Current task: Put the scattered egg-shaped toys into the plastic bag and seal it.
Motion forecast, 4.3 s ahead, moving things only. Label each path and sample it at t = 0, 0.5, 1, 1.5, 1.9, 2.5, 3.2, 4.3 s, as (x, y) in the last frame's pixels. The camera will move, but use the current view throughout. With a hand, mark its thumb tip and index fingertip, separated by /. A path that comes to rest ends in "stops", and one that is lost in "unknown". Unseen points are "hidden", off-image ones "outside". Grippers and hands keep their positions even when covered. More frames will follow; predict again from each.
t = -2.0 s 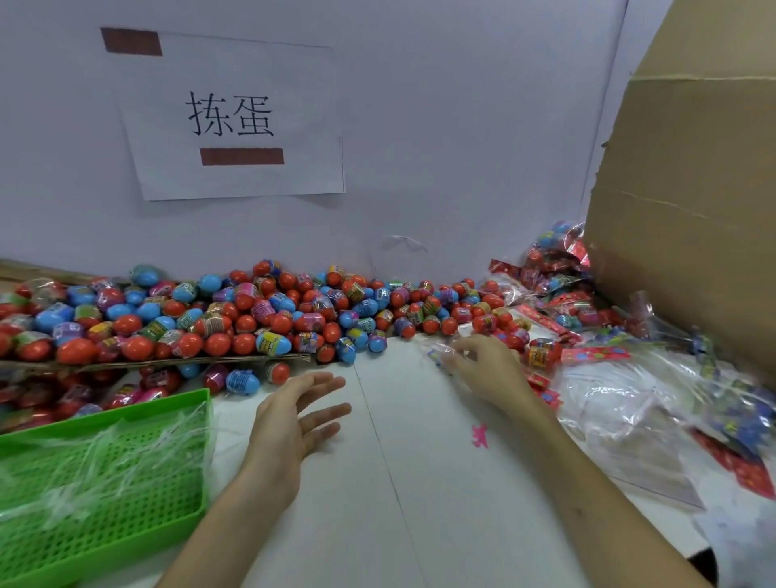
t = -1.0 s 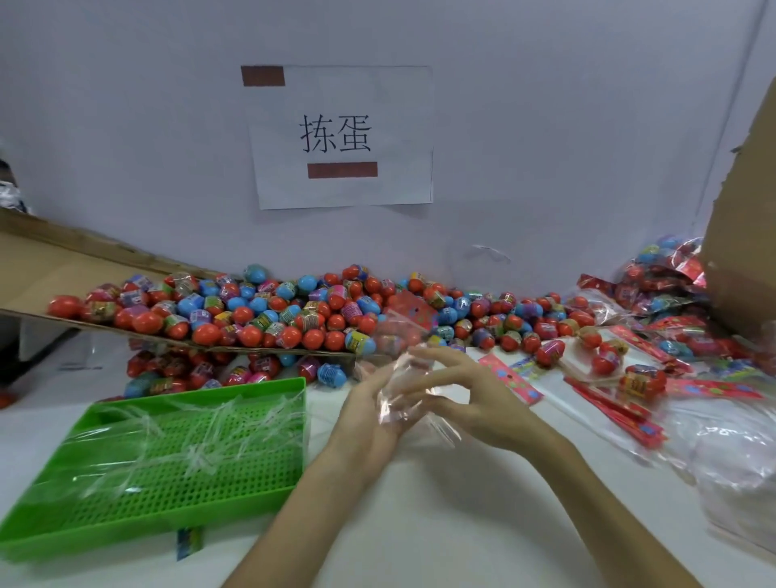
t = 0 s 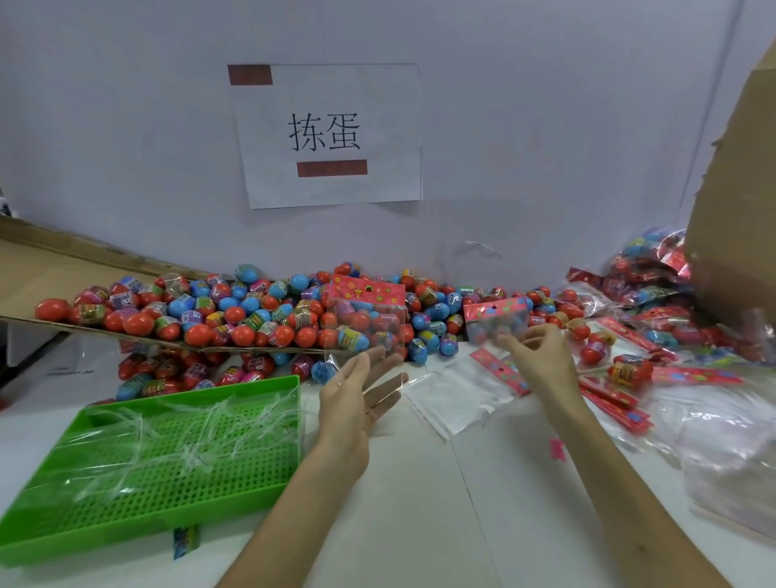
clear plastic bag with red header: (366, 325) (375, 328) (402, 327) (391, 341) (408, 353) (412, 361) (398, 385) (398, 384)
clear plastic bag with red header: (498, 332) (505, 349) stops
left hand: (366, 356)/(384, 351) (383, 346)/(398, 351) (399, 364)/(405, 363) (381, 356)/(375, 376) (410, 352)/(398, 380) (362, 324)/(396, 353) (378, 358)/(392, 351) (382, 351)/(389, 348)
right hand: (497, 334)/(518, 339) (403, 366)/(404, 373) (433, 345)/(429, 349) (388, 404)/(403, 317) (426, 352)/(420, 340) (434, 344)/(426, 340) (447, 334)/(442, 325) (403, 338)/(404, 339)

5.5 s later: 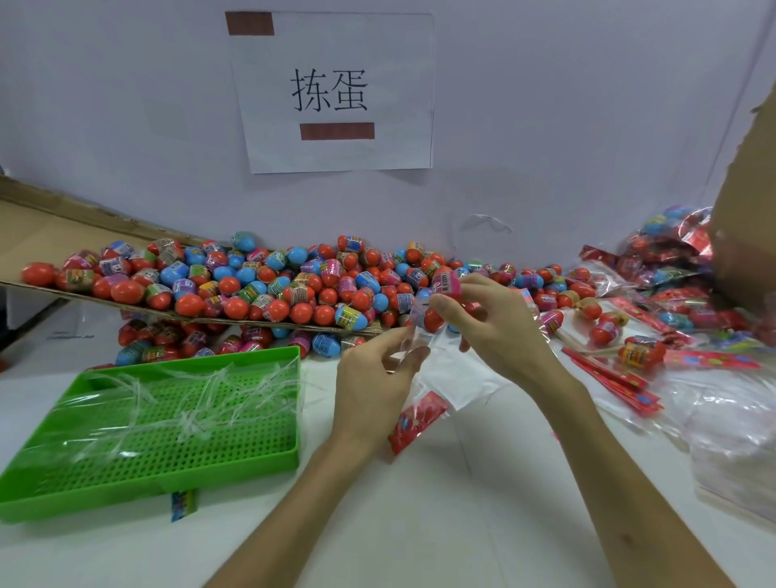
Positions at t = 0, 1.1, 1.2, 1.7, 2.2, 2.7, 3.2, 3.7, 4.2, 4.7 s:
clear plastic bag with red header: (421, 370) (423, 361) (423, 360) (420, 361) (419, 363) (420, 364) (406, 355) (409, 355) (420, 363) (403, 355)
red toy egg with blue label: (426, 316) (439, 313) (431, 324) (423, 332) (433, 346) (428, 375) (416, 359) (418, 364) (426, 376) (413, 376)
red toy egg with pink label: (447, 282) (466, 269) (467, 269) (446, 302) (424, 327) (430, 348) (413, 332) (418, 336) (429, 351) (411, 351)
red toy egg with pink label: hidden (487, 295) (489, 294) (475, 299) (474, 274) (418, 318) (392, 306) (400, 310) (412, 327) (383, 323)
blue toy egg with purple label: hidden hidden hidden hidden hidden hidden hidden (468, 279) (436, 310) (408, 310)
left hand: (425, 340)/(419, 327) (427, 345)/(416, 317) (426, 345)/(421, 317) (426, 344)/(424, 321) (429, 341)/(428, 320) (431, 341)/(425, 320) (408, 326)/(404, 313) (414, 330)/(409, 314) (434, 343)/(428, 321) (405, 327)/(404, 312)
right hand: (435, 292)/(431, 300) (449, 283)/(460, 277) (452, 281)/(465, 275) (451, 313)/(441, 279) (473, 292)/(456, 257) (438, 290)/(440, 267) (443, 341)/(440, 309) (481, 278)/(481, 271) (441, 289)/(435, 288) (412, 324)/(405, 308)

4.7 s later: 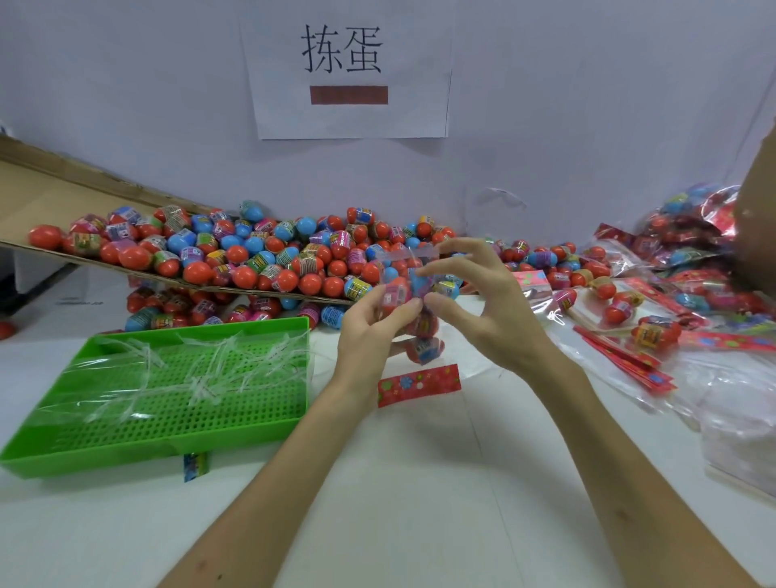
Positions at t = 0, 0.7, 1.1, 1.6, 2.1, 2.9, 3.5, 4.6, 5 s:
clear plastic bag with red header: (415, 327) (408, 325) (409, 329) (419, 324) (421, 331) (431, 320) (427, 319) (442, 329) (427, 320)
red toy egg with blue label: (424, 348) (421, 340) (423, 344) (430, 344) (428, 359) (440, 345) (436, 343) (460, 357) (443, 326)
red toy egg with pink label: (423, 324) (417, 318) (420, 320) (433, 316) (437, 331) (452, 316) (447, 316) (465, 323) (432, 304)
red toy egg with pink label: (395, 295) (385, 297) (392, 315) (399, 327) (401, 341) (412, 335) (407, 329) (424, 347) (408, 336)
blue toy egg with purple label: (421, 281) (413, 287) (411, 286) (410, 292) (410, 323) (433, 291) (423, 299) (443, 306) (408, 300)
left hand: (417, 299)/(416, 284) (400, 304)/(403, 275) (384, 292)/(397, 277) (399, 271)/(415, 272) (403, 277)/(427, 271) (421, 305)/(422, 294) (406, 286)/(420, 295) (442, 303)/(436, 302) (414, 299)/(411, 299)
right hand: (425, 295)/(418, 279) (412, 299)/(407, 274) (410, 294)/(412, 270) (428, 277)/(429, 291) (412, 288)/(427, 279) (443, 264)/(452, 269) (441, 268)/(444, 267) (443, 268)/(456, 258) (423, 281)/(426, 273)

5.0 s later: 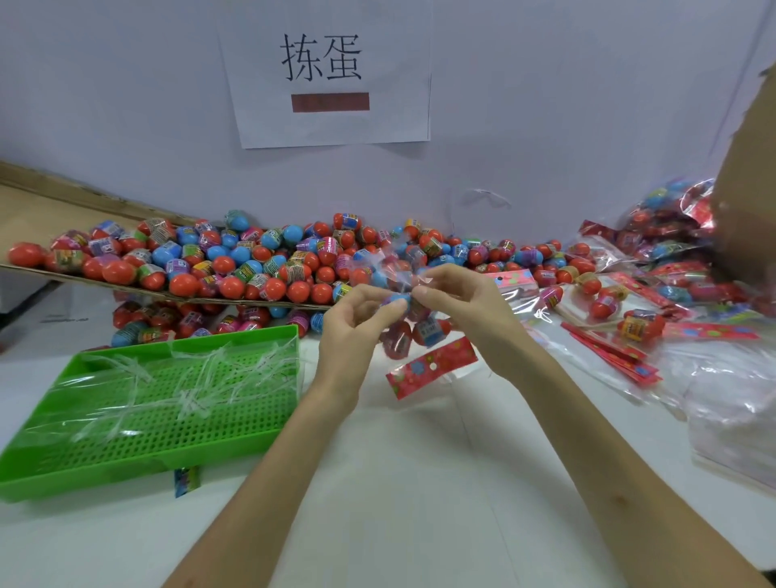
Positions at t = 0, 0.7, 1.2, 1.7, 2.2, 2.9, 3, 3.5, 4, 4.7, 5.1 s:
clear plastic bag with red header: (415, 323) (419, 309) (423, 323) (424, 335) (398, 324) (393, 321) (396, 318) (399, 317) (382, 305) (403, 323) (402, 328)
red toy egg with blue label: (432, 329) (439, 318) (441, 343) (441, 352) (409, 348) (409, 341) (412, 340) (418, 339) (403, 322) (419, 348) (418, 351)
red toy egg with pink label: (420, 307) (416, 296) (434, 315) (437, 325) (405, 322) (408, 315) (411, 312) (416, 313) (397, 295) (417, 321) (415, 322)
red toy egg with pink label: (396, 339) (395, 316) (401, 324) (406, 354) (375, 348) (374, 343) (375, 341) (381, 341) (370, 331) (382, 348) (379, 350)
blue toy egg with purple label: (395, 304) (396, 270) (413, 288) (405, 311) (382, 315) (380, 311) (381, 308) (388, 309) (373, 291) (387, 316) (383, 317)
left hand: (402, 303)/(398, 303) (421, 308)/(410, 290) (433, 327)/(425, 303) (430, 326)/(426, 311) (378, 289)/(394, 286) (378, 277)/(382, 273) (372, 272)/(384, 271) (396, 299)/(401, 291) (366, 279)/(372, 275) (357, 281)/(381, 281) (353, 283)/(379, 281)
right hand: (410, 284)/(412, 277) (425, 272)/(429, 269) (428, 270)/(425, 270) (410, 287)/(410, 288) (392, 300)/(408, 278) (414, 279)/(414, 288) (415, 279)/(417, 287) (413, 281)/(415, 294) (393, 307)/(399, 287) (422, 274)/(426, 282) (421, 280)/(424, 290)

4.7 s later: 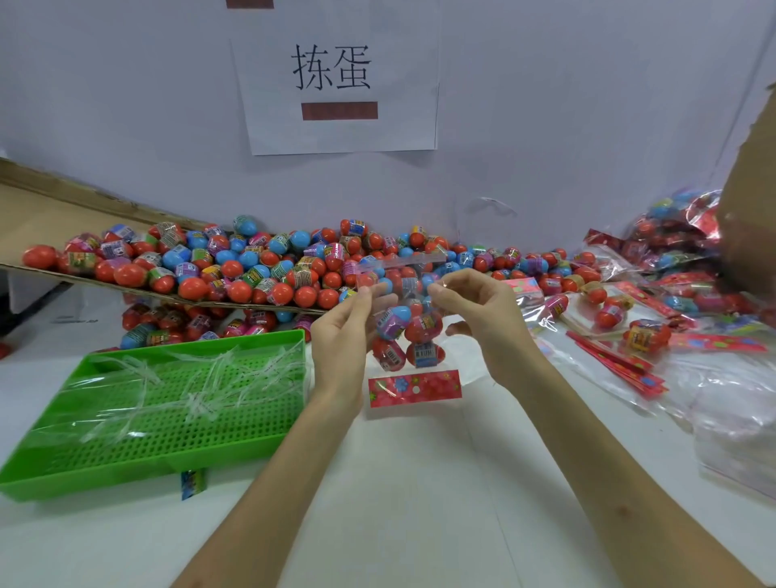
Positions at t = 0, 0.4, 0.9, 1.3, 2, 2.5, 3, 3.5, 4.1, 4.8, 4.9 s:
clear plastic bag with red header: (409, 330) (407, 334) (380, 325) (378, 327) (362, 308) (360, 315) (399, 337) (415, 348) (391, 333) (385, 338) (385, 340)
red toy egg with blue label: (424, 354) (423, 357) (398, 339) (394, 343) (381, 313) (381, 324) (409, 360) (428, 366) (406, 356) (402, 360) (400, 360)
red toy egg with pink label: (423, 327) (421, 328) (392, 313) (389, 315) (369, 288) (367, 300) (411, 333) (425, 341) (402, 332) (395, 333) (395, 332)
red toy egg with pink label: (388, 354) (384, 356) (363, 347) (359, 350) (353, 331) (355, 341) (381, 357) (396, 365) (372, 357) (365, 360) (364, 361)
blue toy egg with purple label: (393, 323) (389, 324) (362, 314) (359, 316) (337, 297) (335, 305) (393, 320) (402, 337) (377, 327) (366, 327) (365, 328)
left hand: (364, 287)/(388, 287) (360, 289)/(386, 287) (330, 289)/(354, 283) (328, 288)/(354, 283) (306, 279)/(321, 270) (313, 287)/(324, 277) (368, 285)/(390, 289) (406, 301)/(405, 294) (380, 295)/(377, 296) (340, 287)/(351, 286) (335, 287)/(347, 286)
right hand: (428, 281)/(432, 289) (428, 287)/(430, 297) (414, 332)/(425, 342) (410, 335)/(424, 351) (390, 355)/(394, 357) (353, 390)/(360, 410) (416, 290)/(404, 297) (411, 295)/(423, 296) (410, 320)/(416, 320) (409, 308)/(415, 315) (408, 307)/(413, 314)

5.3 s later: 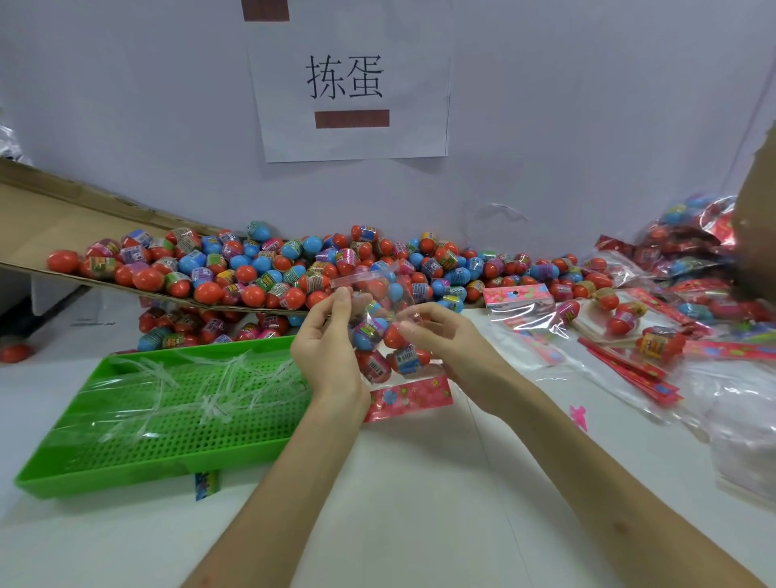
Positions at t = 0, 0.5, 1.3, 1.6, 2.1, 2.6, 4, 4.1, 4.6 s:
clear plastic bag with red header: (390, 343) (394, 344) (420, 360) (420, 362) (424, 364) (416, 358) (401, 351) stops
red toy egg with blue label: (409, 359) (408, 368) (425, 383) (423, 386) (424, 387) (418, 381) (409, 373) (412, 373) (419, 369)
red toy egg with pink label: (399, 335) (404, 340) (429, 360) (428, 360) (430, 363) (424, 357) (409, 347) (411, 347) (418, 343)
blue toy egg with purple label: (369, 333) (377, 335) (418, 348) (418, 348) (425, 349) (411, 345) (384, 339) (387, 339) (391, 336)
thin clear adhesive backing strip: hidden hidden hidden hidden (434, 301) (452, 287) hidden hidden hidden
left hand: (345, 290)/(356, 291) (354, 290)/(363, 293) (410, 311)/(423, 301) (412, 310)/(424, 305) (421, 314)/(431, 300) (399, 298)/(409, 296) (357, 295)/(365, 291) (360, 295)/(369, 292) (366, 292)/(375, 293)
right hand: (395, 321)/(392, 317) (421, 301)/(436, 286) (416, 306)/(416, 292) (424, 302)/(421, 295) (436, 295)/(434, 297) (481, 270)/(477, 274) (528, 259)/(506, 271) (513, 249)/(495, 259) (430, 321)/(427, 324)

